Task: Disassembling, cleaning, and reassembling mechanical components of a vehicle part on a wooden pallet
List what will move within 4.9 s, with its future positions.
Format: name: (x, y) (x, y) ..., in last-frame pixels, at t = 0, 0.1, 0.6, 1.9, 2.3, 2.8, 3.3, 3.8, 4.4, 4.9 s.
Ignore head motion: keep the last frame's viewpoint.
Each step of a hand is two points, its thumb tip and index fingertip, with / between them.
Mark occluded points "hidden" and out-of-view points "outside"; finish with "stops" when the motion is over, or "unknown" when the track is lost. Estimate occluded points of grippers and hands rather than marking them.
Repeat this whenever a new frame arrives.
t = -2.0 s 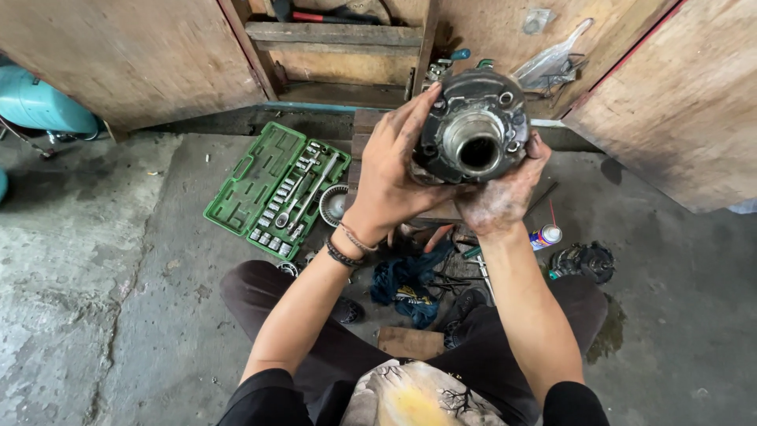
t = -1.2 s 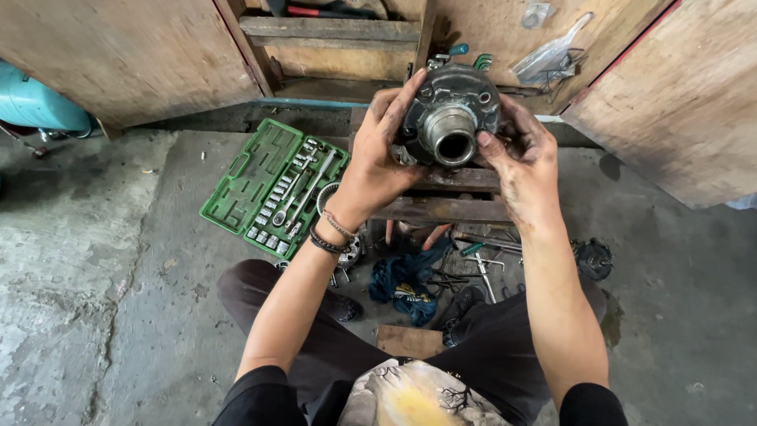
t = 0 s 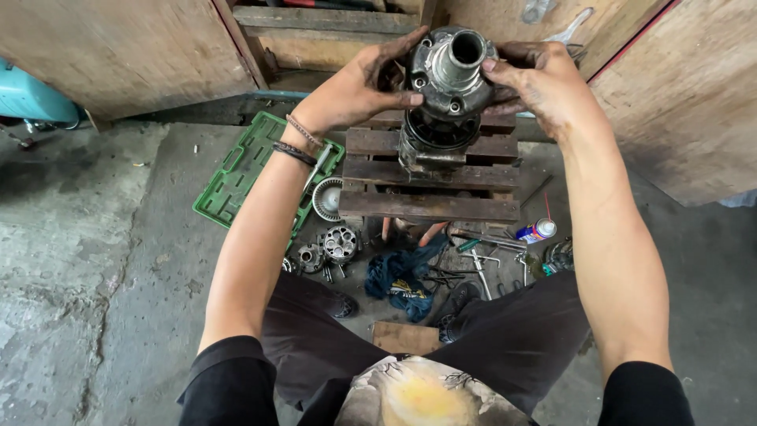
round metal compressor housing cover: (453, 73) (454, 73) (452, 88) (442, 100) (443, 102) (443, 106) (444, 107) (442, 109) (441, 117) (437, 115)
left hand: (420, 106)/(426, 32) (421, 102)/(428, 32) (417, 92)/(426, 57) (411, 101)/(416, 70) (412, 102)/(415, 71) (411, 103)/(414, 75) (408, 107)/(412, 81) (407, 111)/(410, 88) (409, 118)/(406, 99) (442, 150)/(421, 75)
right hand: (485, 64)/(485, 52) (487, 63)/(486, 52) (480, 78)/(475, 71) (469, 95)/(476, 91) (471, 96)/(493, 89) (472, 100)/(478, 94) (471, 102)/(475, 98) (469, 106)/(476, 106) (470, 118)/(476, 111) (466, 120)/(472, 102)

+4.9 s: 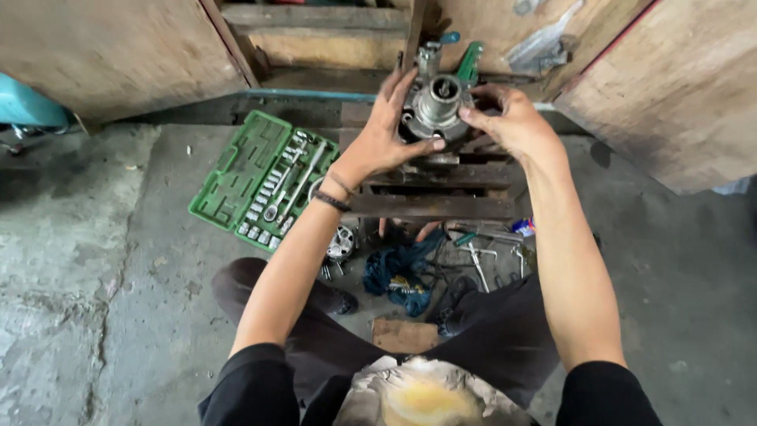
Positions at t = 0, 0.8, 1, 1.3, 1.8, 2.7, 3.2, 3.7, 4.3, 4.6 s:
round metal compressor housing cover: (436, 109) (437, 113) (436, 112) (447, 139) stops
blue printed rag: (399, 276) (399, 276) (399, 276) (399, 276) (399, 276) (392, 322) (377, 324) (410, 323) (337, 295) (345, 330)
left hand: (442, 146)/(420, 69) (436, 159)/(431, 81) (436, 155)/(429, 82) (426, 135)/(406, 79) (415, 209)/(396, 176) (389, 166)/(366, 144) (399, 226)/(381, 219) (401, 286)/(400, 293) (372, 274)/(364, 284) (373, 306)/(362, 313)
right hand: (466, 114)/(472, 95) (457, 119)/(472, 85) (452, 131)/(461, 90) (486, 118)/(496, 88) (602, 229)/(613, 233) (408, 339)/(409, 329) (388, 324)/(376, 312) (431, 294)/(414, 296) (455, 296)/(461, 305) (451, 274)/(456, 282)

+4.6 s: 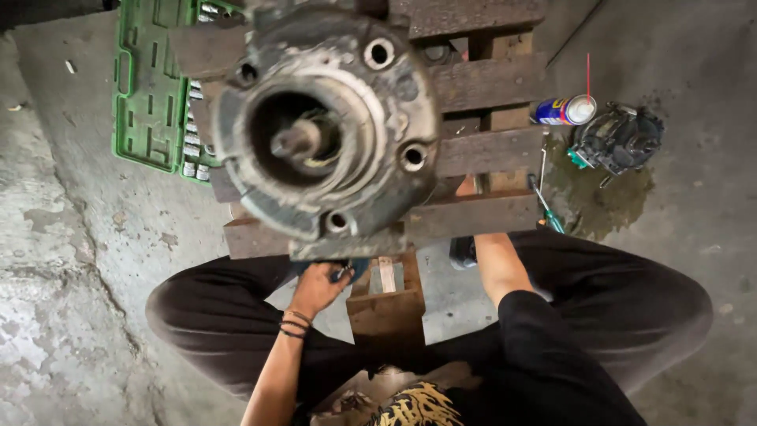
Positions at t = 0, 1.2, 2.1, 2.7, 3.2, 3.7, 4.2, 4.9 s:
blue printed rag: (337, 267) (336, 253) (339, 243) (393, 274) (358, 256) (367, 253) (365, 246) (368, 243)
bunch of long dark bolts: hidden hidden (416, 222) (408, 271) (475, 151) (442, 122) (424, 115) (446, 138)
left hand: (350, 275)/(340, 281) (361, 270)/(350, 277) (368, 263)/(380, 255) (383, 306)/(386, 313) (346, 294)/(361, 290) (355, 295)/(366, 288) (352, 286)/(362, 280) (355, 285)/(359, 275)
right hand: (449, 184)/(456, 194) (444, 192)/(447, 201) (422, 244)/(430, 243) (413, 291)/(421, 306) (443, 170)/(447, 175) (434, 131)/(453, 116) (415, 150)/(449, 139) (642, 214)/(631, 195)

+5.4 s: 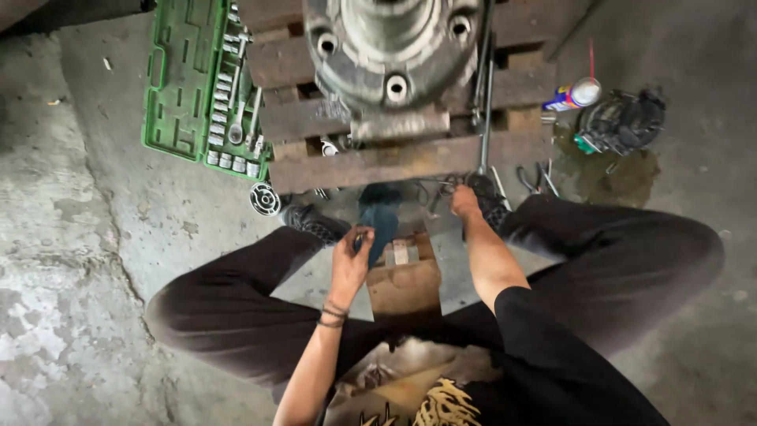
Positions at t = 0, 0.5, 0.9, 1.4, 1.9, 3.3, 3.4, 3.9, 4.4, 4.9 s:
blue printed rag: (381, 220) (360, 230) (366, 250) (367, 267) (360, 246) (407, 315) (407, 328) (360, 311) (357, 310) (360, 321)
long dark bolt: hidden hidden hidden hidden hidden (501, 251) (496, 252) (472, 83) (430, 81) (403, 171)
long dark bolt: hidden hidden hidden hidden hidden (430, 279) (427, 286) (359, 265) (351, 260) (370, 265)
left hand: (369, 234)/(376, 235) (358, 236)/(358, 234) (363, 244)/(360, 245) (365, 262)/(360, 265) (388, 251)/(387, 251) (412, 308)/(418, 310) (411, 317)/(414, 324) (352, 304)/(367, 313) (346, 299)/(361, 310) (363, 314)/(375, 322)
right hand: (452, 198)/(456, 195) (444, 208)/(443, 218) (444, 211)/(444, 220) (451, 240)/(454, 249) (444, 196)/(449, 199) (477, 258)/(449, 244) (471, 256)/(436, 237) (459, 88)/(478, 114) (442, 119)/(471, 113) (367, 311)/(377, 275)

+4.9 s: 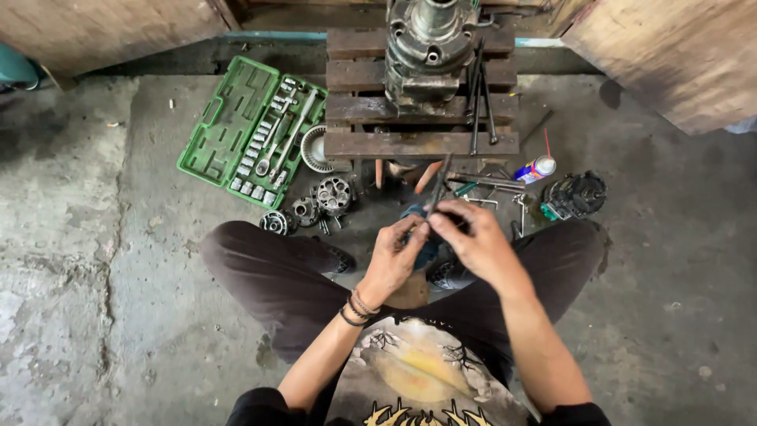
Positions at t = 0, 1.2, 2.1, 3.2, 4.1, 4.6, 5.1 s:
blue printed rag: (420, 237) (408, 239) (435, 211) (420, 199) (379, 206) (384, 208) (411, 173)
long dark bolt: (438, 192) (381, 181) (419, 200) hidden (374, 170) (393, 181) (366, 232)
left hand: (425, 228)/(430, 241) (377, 204)/(391, 222) (406, 241)/(414, 214) (393, 227)/(382, 255) (371, 228)/(369, 223) (389, 247)/(383, 265) (359, 270)/(367, 299)
right hand: (431, 221)/(435, 210) (444, 214)/(441, 203) (422, 192)/(425, 184) (461, 149)/(449, 149) (392, 199)/(364, 183) (394, 178)/(385, 169) (488, 122)/(449, 106)

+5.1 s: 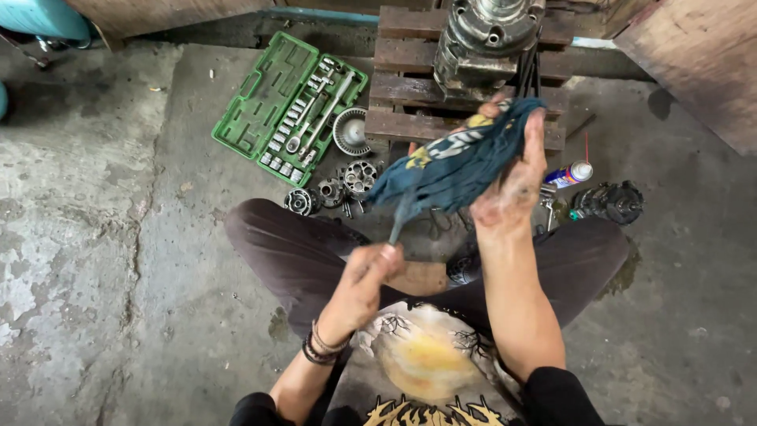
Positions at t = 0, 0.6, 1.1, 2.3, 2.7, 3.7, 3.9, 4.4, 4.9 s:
blue printed rag: (455, 160) (429, 179) (437, 202) (441, 189) (446, 186) (428, 205) (434, 213) (437, 201) (434, 192)
long dark bolt: (403, 213) (438, 164) (440, 152) (465, 166) (451, 176) (393, 202) (394, 199) (400, 181) (434, 131)
left hand: (392, 249)/(396, 279) (436, 225)/(419, 246) (382, 200)/(392, 188) (423, 212)/(420, 197) (410, 219)/(415, 220) (355, 206)/(351, 211) (357, 201)/(349, 196) (361, 162)/(349, 208) (443, 208)/(429, 167)
right hand: (544, 116)/(504, 96) (460, 181)/(447, 177) (448, 168)/(437, 162) (485, 173)/(462, 160) (471, 183)/(465, 150) (440, 181)/(424, 165) (431, 192)/(430, 184) (440, 160)/(435, 164) (463, 157)/(446, 149)

